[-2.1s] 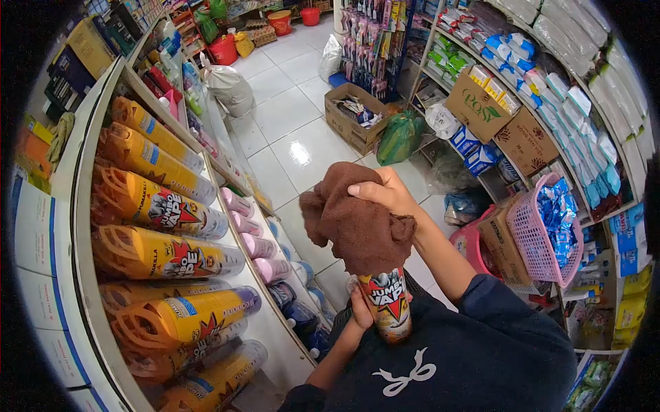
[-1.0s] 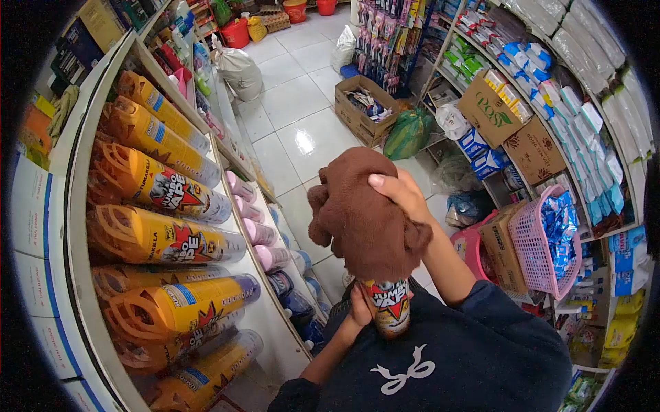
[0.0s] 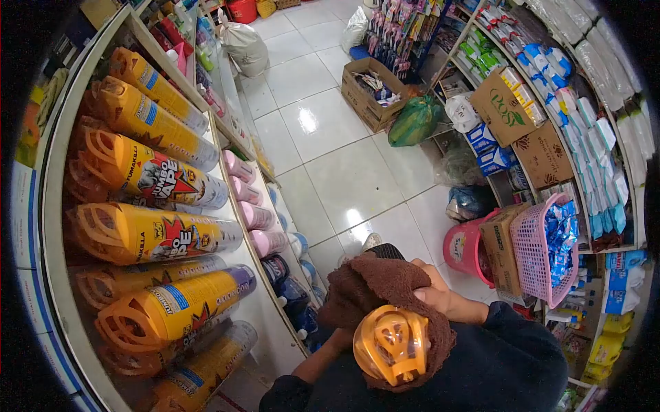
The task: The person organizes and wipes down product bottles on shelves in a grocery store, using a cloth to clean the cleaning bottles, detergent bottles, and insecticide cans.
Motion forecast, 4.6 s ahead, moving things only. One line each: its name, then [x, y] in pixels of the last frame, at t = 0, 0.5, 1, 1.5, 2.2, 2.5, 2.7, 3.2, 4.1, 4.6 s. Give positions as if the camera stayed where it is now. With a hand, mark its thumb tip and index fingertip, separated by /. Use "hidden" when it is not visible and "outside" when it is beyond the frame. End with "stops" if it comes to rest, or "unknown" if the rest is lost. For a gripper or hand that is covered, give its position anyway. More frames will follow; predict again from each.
brown cloth: [379, 291] [382, 288] [397, 312] [386, 338] [357, 282] [361, 266] [362, 272] [382, 289] [408, 296] [394, 256]
yellow spray can with orange base: [390, 335] [403, 333] [367, 359] [377, 368] [381, 306] [383, 303] [378, 293] [385, 264] [367, 287] [437, 337]
left hand: [343, 298]/[397, 288] [338, 301]/[394, 292] [328, 302]/[388, 291] [320, 300]/[384, 288] [335, 295]/[400, 289] [338, 286]/[401, 281] [347, 278]/[367, 262] [323, 306]/[318, 214] [286, 287]/[305, 220] [451, 369]/[462, 342]
right hand: [412, 297]/[384, 288] [408, 297]/[385, 290] [432, 361]/[403, 332] [411, 372]/[387, 352] [344, 277]/[305, 231] [362, 262]/[326, 215] [381, 272]/[334, 233] [419, 303]/[369, 258] [415, 288]/[394, 278] [404, 247]/[398, 256]

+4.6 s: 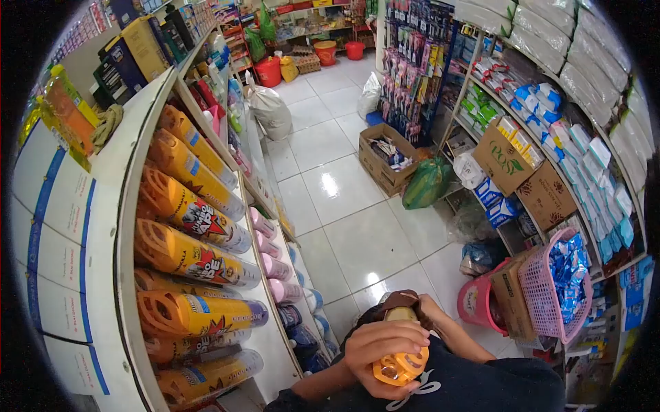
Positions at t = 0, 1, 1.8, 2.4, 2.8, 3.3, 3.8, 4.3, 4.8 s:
brown cloth: [394, 303] [388, 283] [371, 294] [388, 327] [384, 322] [411, 321] [401, 329] stops
yellow spray can with orange base: [399, 342] [384, 326] [333, 362] outside [357, 372] outside outside outside outside
left hand: [417, 375]/[419, 345] [408, 330]/[387, 291] [369, 366]/[342, 325] outside/[311, 383] [381, 354]/[347, 336] [338, 390]/[311, 395] [266, 408]/outside [278, 408]/outside [247, 339]/[216, 353]
right hand: [403, 294]/[398, 303] [376, 331]/[378, 306] [369, 310]/[356, 300] [361, 355]/[348, 319] [366, 346]/[358, 328] [407, 310]/[400, 312] [400, 324]/[398, 325] stops

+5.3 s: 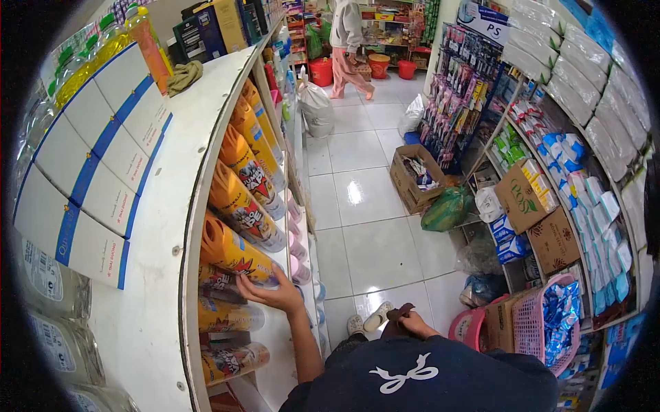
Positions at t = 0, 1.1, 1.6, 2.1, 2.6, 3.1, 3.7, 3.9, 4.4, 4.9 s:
brown cloth: [397, 320] [392, 305] [349, 251] [361, 223] [357, 214] [369, 267] [338, 292] [366, 284] [375, 325] [382, 294]
yellow spray can with purple base: [239, 256] [312, 306] [355, 258] [381, 278] [369, 277] [366, 278] [366, 282] [357, 281] [336, 275] [358, 308]
left hand: [270, 266]/[240, 275] [316, 292]/[280, 285] [384, 302]/[362, 267] [383, 314]/[392, 282] [379, 305]/[372, 278] [372, 308]/[369, 283] [365, 312]/[379, 290] [357, 311]/[352, 307] [331, 254]/[320, 233] [381, 326]/[375, 293]
right hand: [399, 319]/[399, 316] [400, 299]/[400, 296] [364, 282]/[362, 237] [389, 222]/[357, 211] [363, 235]/[362, 210] [365, 292]/[380, 266] [388, 249]/[353, 248] [375, 277]/[348, 283] [375, 330]/[358, 322] [382, 286]/[366, 293]

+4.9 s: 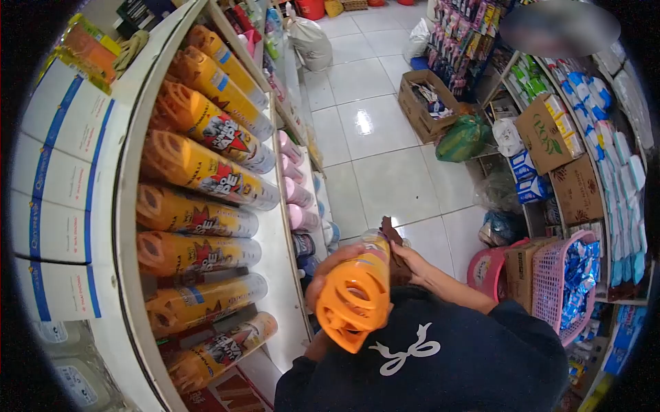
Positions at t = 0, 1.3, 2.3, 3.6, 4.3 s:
brown cloth: [394, 249] [394, 202] [340, 153] [344, 123] [348, 141]
yellow spray can with purple base: [359, 288] [259, 240] [233, 260] [222, 270] [222, 270]
yellow spray can with silver base: [210, 173] [210, 173] [210, 173] [207, 176] [213, 188]
left hand: [388, 306]/[378, 270] [254, 250]/[190, 251] [201, 265]/[199, 319] [216, 171]/[202, 200] [242, 178]/[227, 202]
right hand: [393, 241]/[375, 249] [388, 172]/[382, 186] [334, 140]/[338, 151] [336, 111]/[339, 120] [339, 135]/[340, 141]

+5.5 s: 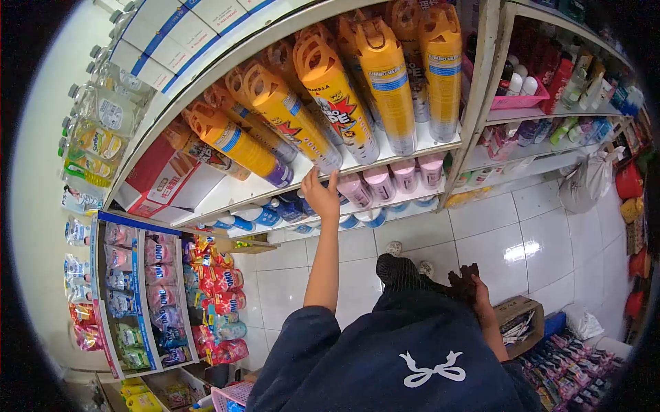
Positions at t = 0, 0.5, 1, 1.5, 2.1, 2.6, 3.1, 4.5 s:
left hand: [337, 175]/[315, 169] [276, 88]/[241, 100] [302, 119]/[272, 124] [327, 154]/[302, 154] [331, 162]/[307, 159] [335, 170]/[313, 166] [292, 144]/[285, 141] [330, 165]/[292, 154]
right hand: [475, 273]/[464, 271] [480, 274]/[472, 269] [483, 274]/[474, 271] [477, 275]/[468, 274] [476, 276]/[469, 271] [477, 277]/[472, 271] stops

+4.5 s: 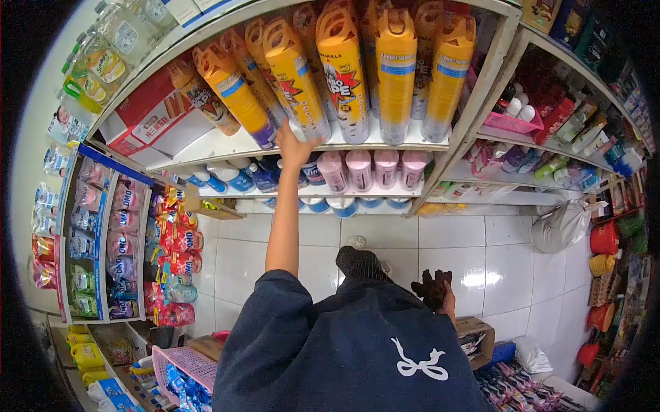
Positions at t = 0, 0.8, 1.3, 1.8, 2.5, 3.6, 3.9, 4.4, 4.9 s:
brown cloth: [432, 289] [447, 286] [513, 231] [526, 268] [472, 263] [416, 312] [419, 315] [423, 313] [432, 276]
yellow spray can with silver base: [297, 82] [305, 113] [466, 271] [462, 299] [461, 270] [393, 245] [406, 244] [433, 249] [445, 239]
left hand: [319, 136]/[285, 116] [314, 150]/[290, 129] [459, 292]/[470, 262] [446, 314]/[457, 298] [494, 194]/[493, 155] [356, 179]/[367, 174] [348, 156]/[402, 164] [444, 198]/[456, 177] [459, 188]/[463, 190]
right hand: [446, 281]/[438, 276] [459, 281]/[455, 270] [493, 271]/[550, 215] [544, 233]/[558, 217] [471, 254]/[480, 227] [416, 333]/[418, 295] [414, 331]/[417, 299] [419, 326]/[426, 283] [422, 292]/[434, 253]

